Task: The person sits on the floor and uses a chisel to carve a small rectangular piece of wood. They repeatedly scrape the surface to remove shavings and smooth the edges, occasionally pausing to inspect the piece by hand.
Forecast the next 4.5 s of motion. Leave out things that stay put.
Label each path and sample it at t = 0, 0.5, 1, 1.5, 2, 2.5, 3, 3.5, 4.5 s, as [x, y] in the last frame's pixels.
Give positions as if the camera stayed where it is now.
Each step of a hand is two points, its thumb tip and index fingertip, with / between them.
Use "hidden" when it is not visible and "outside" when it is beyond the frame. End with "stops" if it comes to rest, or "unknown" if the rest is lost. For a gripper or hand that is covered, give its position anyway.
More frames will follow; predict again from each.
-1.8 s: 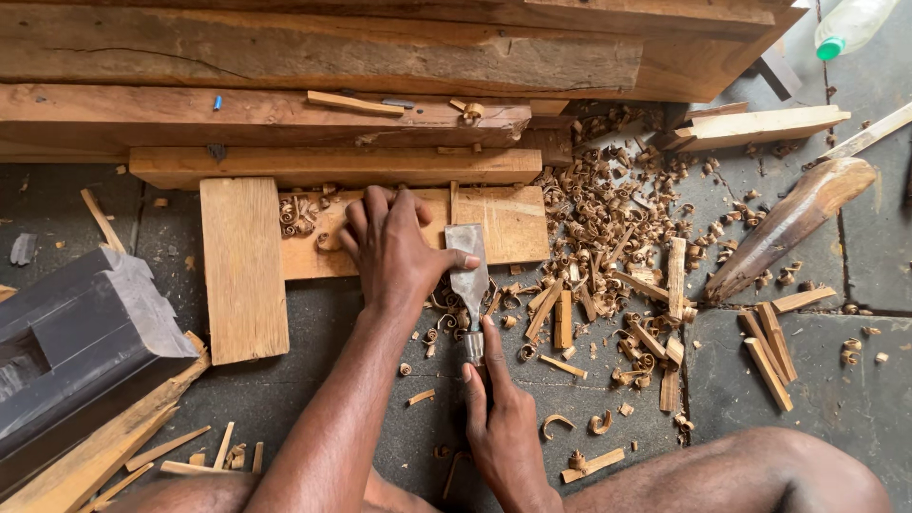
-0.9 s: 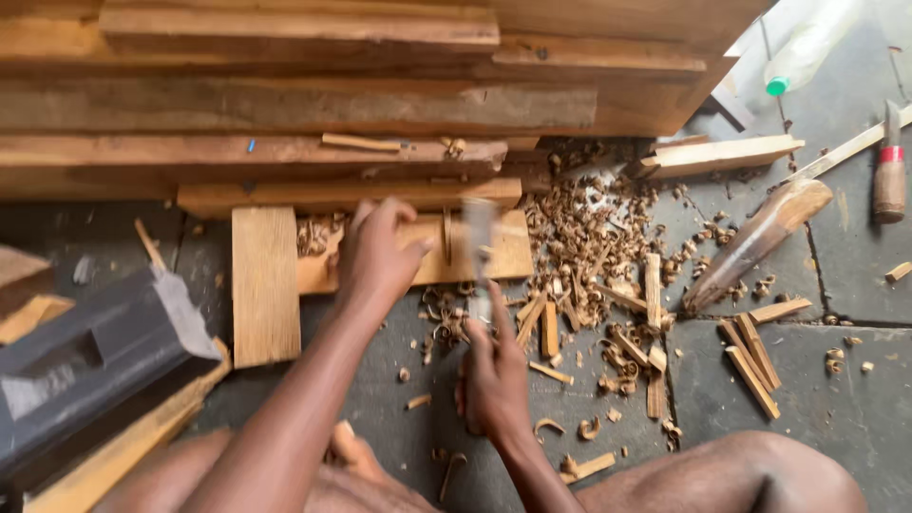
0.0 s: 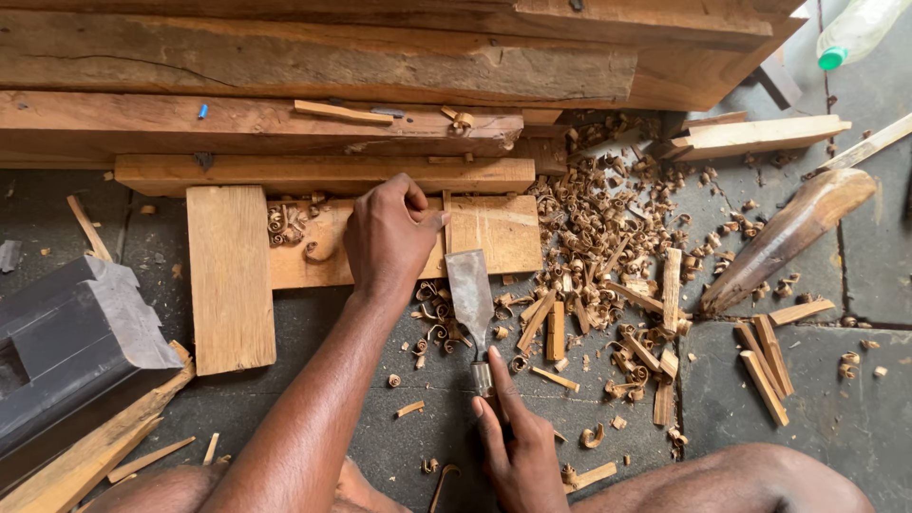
wide chisel with wooden handle: [480, 353] [475, 332] [463, 289] [516, 343] [493, 346] [482, 353] [473, 329] [469, 339] [484, 301]
left hand: [445, 216]/[420, 212] [469, 270]/[407, 216] [451, 216]/[410, 212] [454, 219]/[443, 209] [443, 220]/[442, 216] [445, 221]/[429, 230] [464, 280]/[399, 205] [460, 286]/[399, 207] [435, 230]/[395, 208]
right hand: [478, 402]/[496, 342] [473, 381]/[486, 328] [454, 324]/[472, 271] [509, 395]/[530, 340] [491, 398]/[507, 337] [481, 402]/[495, 341] [471, 376]/[486, 322] [467, 386]/[481, 328] [472, 342]/[498, 292]

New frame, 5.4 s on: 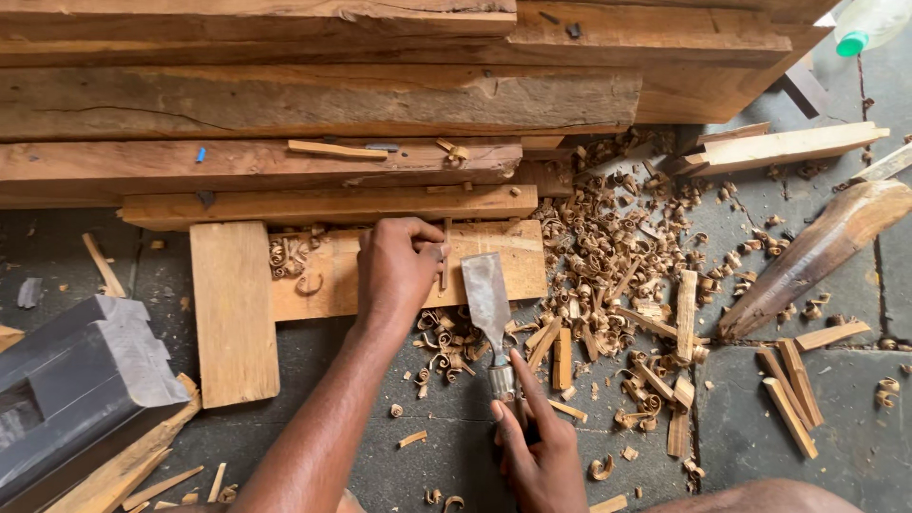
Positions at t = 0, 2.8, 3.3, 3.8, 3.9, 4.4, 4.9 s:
wide chisel with wooden handle: [500, 359] [520, 364] stops
small rectangular wooden strip: [445, 254] hidden hidden [684, 428] [704, 446] [622, 426] [624, 430]
bunch of short wooden sticks: [791, 395] [786, 462] [730, 481] [739, 482] outside outside outside
right hand: [497, 409]/[517, 347] [768, 451]/[763, 405] [708, 466]/[682, 426] [706, 446]/[705, 425] [717, 460]/[718, 436] [645, 445]/[652, 411] [648, 442]/[658, 420]

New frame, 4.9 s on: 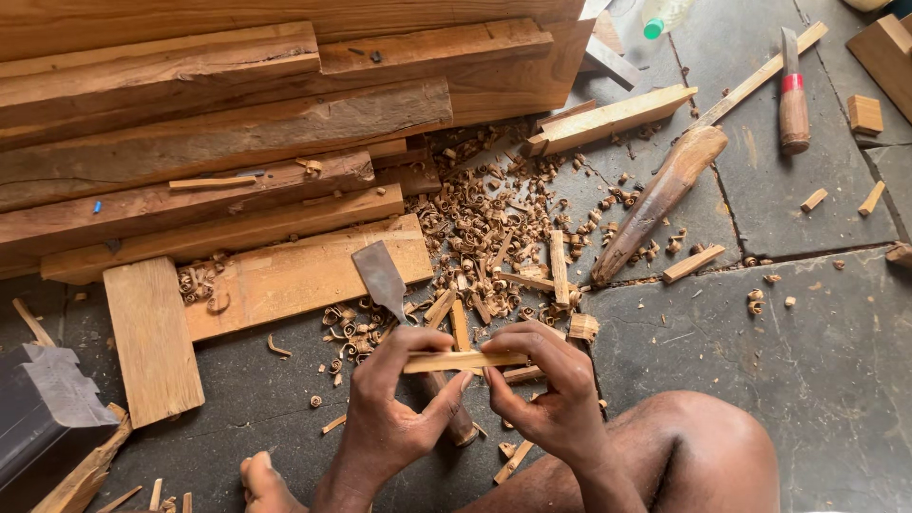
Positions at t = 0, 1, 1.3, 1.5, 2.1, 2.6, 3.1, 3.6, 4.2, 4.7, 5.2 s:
small rectangular wooden strip: [465, 362] [455, 360] [460, 356] [463, 351] [482, 320] [488, 318] [492, 316] [466, 332] [449, 340] stops
left hand: [464, 380]/[444, 344] [466, 377]/[432, 323] [466, 374]/[427, 323] [447, 362]/[421, 321] [372, 325]/[388, 336] [374, 329]/[393, 341] [347, 324]/[375, 360] [452, 348]/[444, 330] [451, 347]/[448, 334] [455, 358]/[449, 334] [458, 362]/[432, 319]
right hand: [488, 369]/[489, 348] [481, 373]/[483, 342] [484, 369]/[483, 347] [484, 368]/[484, 347] [506, 338]/[500, 334] [512, 329]/[504, 334] [517, 328]/[507, 339] [493, 338]/[487, 354] [467, 350]/[452, 376] [489, 337]/[480, 324] [493, 338]/[486, 336]

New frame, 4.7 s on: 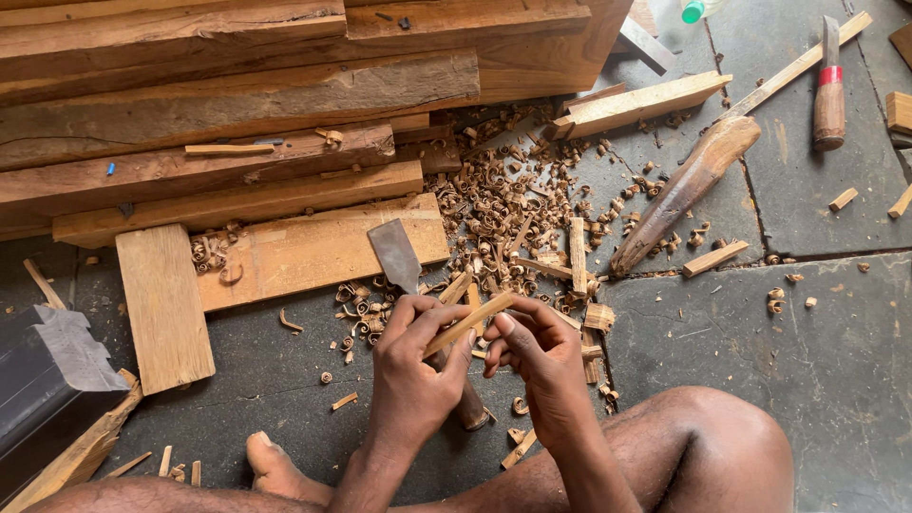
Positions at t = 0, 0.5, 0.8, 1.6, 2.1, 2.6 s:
small rectangular wooden strip: [467, 323] [464, 328] [463, 332] [453, 325] [425, 291] [420, 282]
bunch of short wooden sticks: [587, 352] [587, 352] [587, 352] [549, 351] [533, 348] [544, 354]
left hand: [470, 339]/[465, 314] [474, 342]/[449, 298] [473, 346]/[447, 306] [460, 334]/[443, 303] [431, 300]/[422, 271] [423, 298]/[416, 266]
right hand: [506, 319]/[496, 305] [510, 320]/[502, 318] [508, 326]/[501, 321] [568, 370]/[562, 331] [552, 374]/[558, 358] [559, 377]/[569, 357]

